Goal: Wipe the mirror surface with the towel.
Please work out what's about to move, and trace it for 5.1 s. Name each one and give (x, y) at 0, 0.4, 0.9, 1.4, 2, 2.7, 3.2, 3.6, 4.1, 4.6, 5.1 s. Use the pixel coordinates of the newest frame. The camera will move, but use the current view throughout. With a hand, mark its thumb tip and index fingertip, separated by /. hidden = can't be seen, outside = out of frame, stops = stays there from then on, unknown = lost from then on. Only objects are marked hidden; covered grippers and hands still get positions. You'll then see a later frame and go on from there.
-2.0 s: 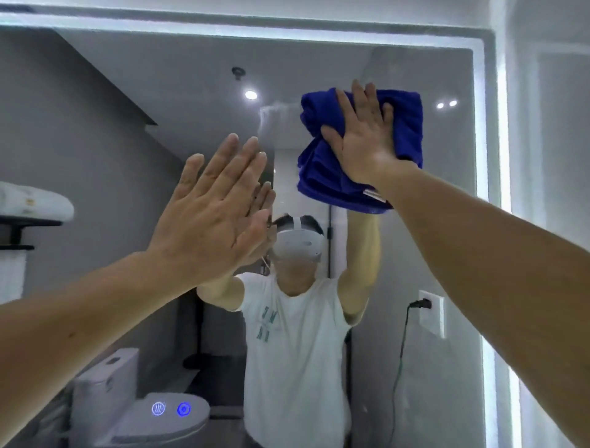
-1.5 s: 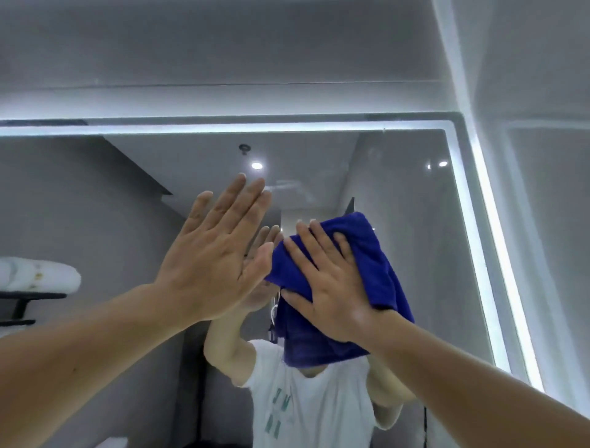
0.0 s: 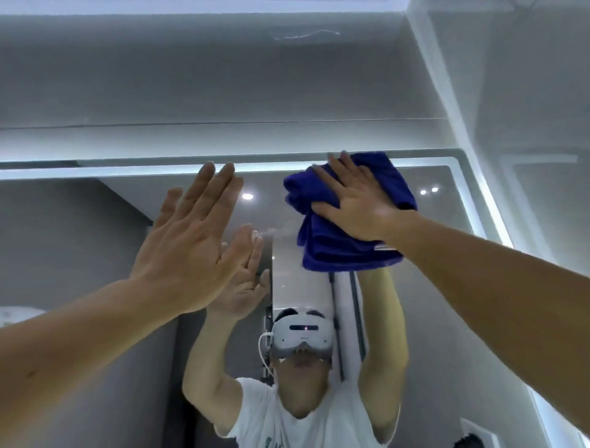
blue towel: (349, 212) (292, 241) outside (398, 295) outside (471, 415) outside outside outside outside outside
left hand: (248, 223)/(238, 167) (213, 264)/(205, 199) (248, 339)/(238, 265) (304, 367)/(288, 300) (351, 440)/(325, 362) (382, 443)/(351, 362) outside/(391, 437) outside outside/(392, 427) outside outside/(414, 410)
right hand: (314, 201)/(315, 163) (239, 236)/(249, 191) outside/(299, 391) (354, 275)/(370, 232) outside (420, 395)/(424, 340) outside outside (479, 434)/(485, 379) outside outside

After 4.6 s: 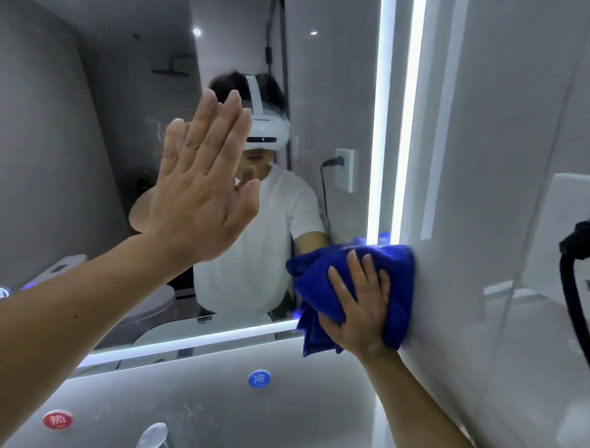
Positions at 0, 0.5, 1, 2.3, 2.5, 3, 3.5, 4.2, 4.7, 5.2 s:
blue towel: (353, 297) (352, 241) outside outside outside outside outside outside outside outside
left hand: (251, 173)/(238, 108) (243, 134)/(229, 59) (186, 3)/outside outside outside outside unknown
right hand: (319, 292)/(332, 260) (321, 222)/(339, 188) outside outside outside outside outside (120, 30)/outside outside outside

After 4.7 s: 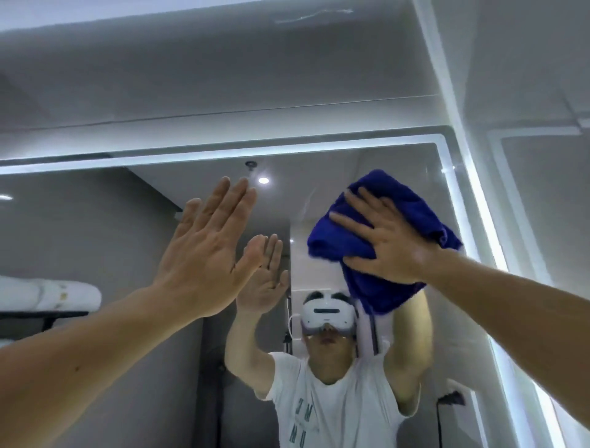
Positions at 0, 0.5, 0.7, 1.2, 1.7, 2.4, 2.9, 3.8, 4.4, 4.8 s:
blue towel: (382, 240) (320, 169) (284, 209) (320, 346) (293, 285) (277, 203) (251, 395) (273, 387) outside outside
left hand: (258, 236)/(249, 183) (218, 216)/(217, 170) (206, 218)/(202, 174) (226, 274)/(224, 227) (212, 301)/(209, 254) (141, 276)/(147, 224) (163, 296)/(166, 245) (203, 345)/(201, 294) (191, 432)/(189, 367) (152, 432)/(153, 370)
right hand: (346, 251)/(334, 208) (280, 166)/(287, 131) (246, 224)/(236, 186) (295, 368)/(262, 329) (248, 296)/(252, 248) (238, 193)/(256, 159) (210, 420)/(202, 363) (228, 398)/(230, 342) outside outside/(226, 422)

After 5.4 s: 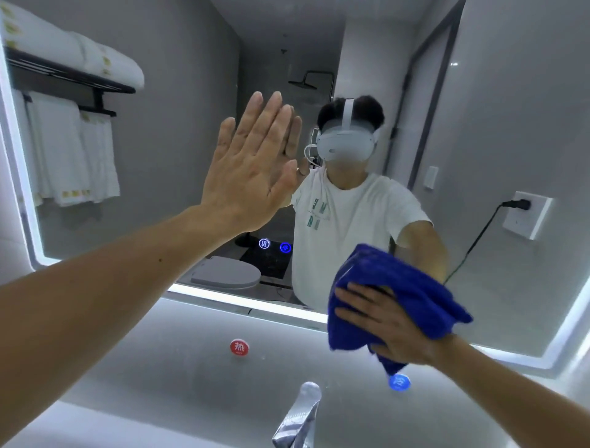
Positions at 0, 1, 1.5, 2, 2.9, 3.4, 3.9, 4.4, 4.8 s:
blue towel: (395, 305) (472, 425) outside outside outside outside outside outside (412, 358)
left hand: (293, 157)/(283, 105) (391, 231)/(384, 182) (386, 385)/(380, 379) outside/(369, 443) outside outside outside (377, 427)/(375, 406) (416, 334)/(424, 310)
right hand: (375, 332)/(340, 299) (445, 442)/(431, 437) outside/(423, 439) outside/(440, 426) outside outside outside outside (409, 393)/(442, 361)

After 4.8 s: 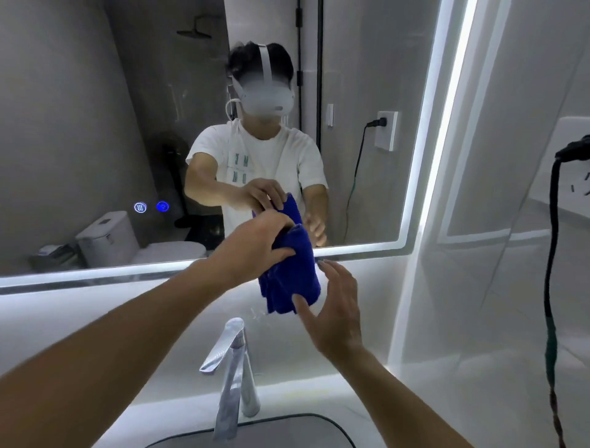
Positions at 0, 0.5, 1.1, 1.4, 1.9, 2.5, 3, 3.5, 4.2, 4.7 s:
blue towel: (291, 268) (285, 239) (284, 237) (320, 233) (338, 225) (405, 230) (422, 101) (374, 222) (340, 219) (428, 45)
left hand: (291, 249)/(293, 228) (268, 185)/(277, 180) (257, 166)/(252, 125) (255, 174)/(242, 131) (257, 177)/(241, 136) (338, 169)/(331, 123) (314, 147)/(303, 98) (304, 135)/(293, 84) (308, 105)/(299, 40) (322, 36)/outside
right hand: (294, 295)/(316, 263) (253, 254)/(265, 228) (265, 242)/(268, 217) (309, 235)/(309, 214) (322, 219)/(341, 197) (392, 230)/(409, 207) (410, 87)/(440, 42) (359, 221)/(367, 199) (325, 234)/(320, 206) (422, 20)/outside

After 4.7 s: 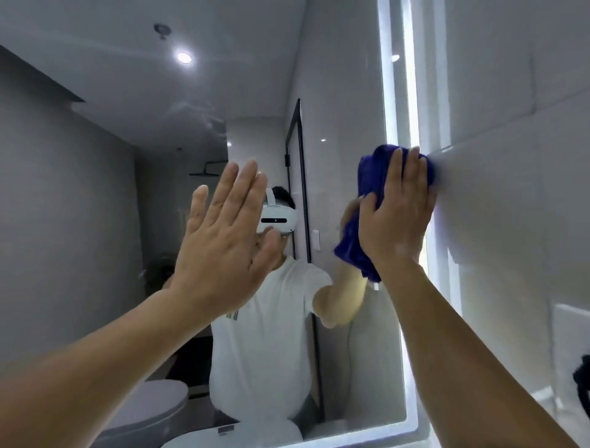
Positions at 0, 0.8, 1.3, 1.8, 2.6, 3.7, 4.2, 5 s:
blue towel: (387, 211) (374, 197) (308, 135) (382, 84) (372, 14) (215, 21) (293, 24) (294, 100)
left hand: (273, 227)/(258, 172) (255, 149)/(241, 89) (260, 107)/(248, 41) (282, 68)/outside (247, 15)/outside outside outside (159, 64)/outside
right hand: (376, 193)/(399, 155) (366, 181)/(395, 142) (279, 127)/(293, 65) (370, 58)/(396, 5) outside outside outside (272, 103)/(237, 53)

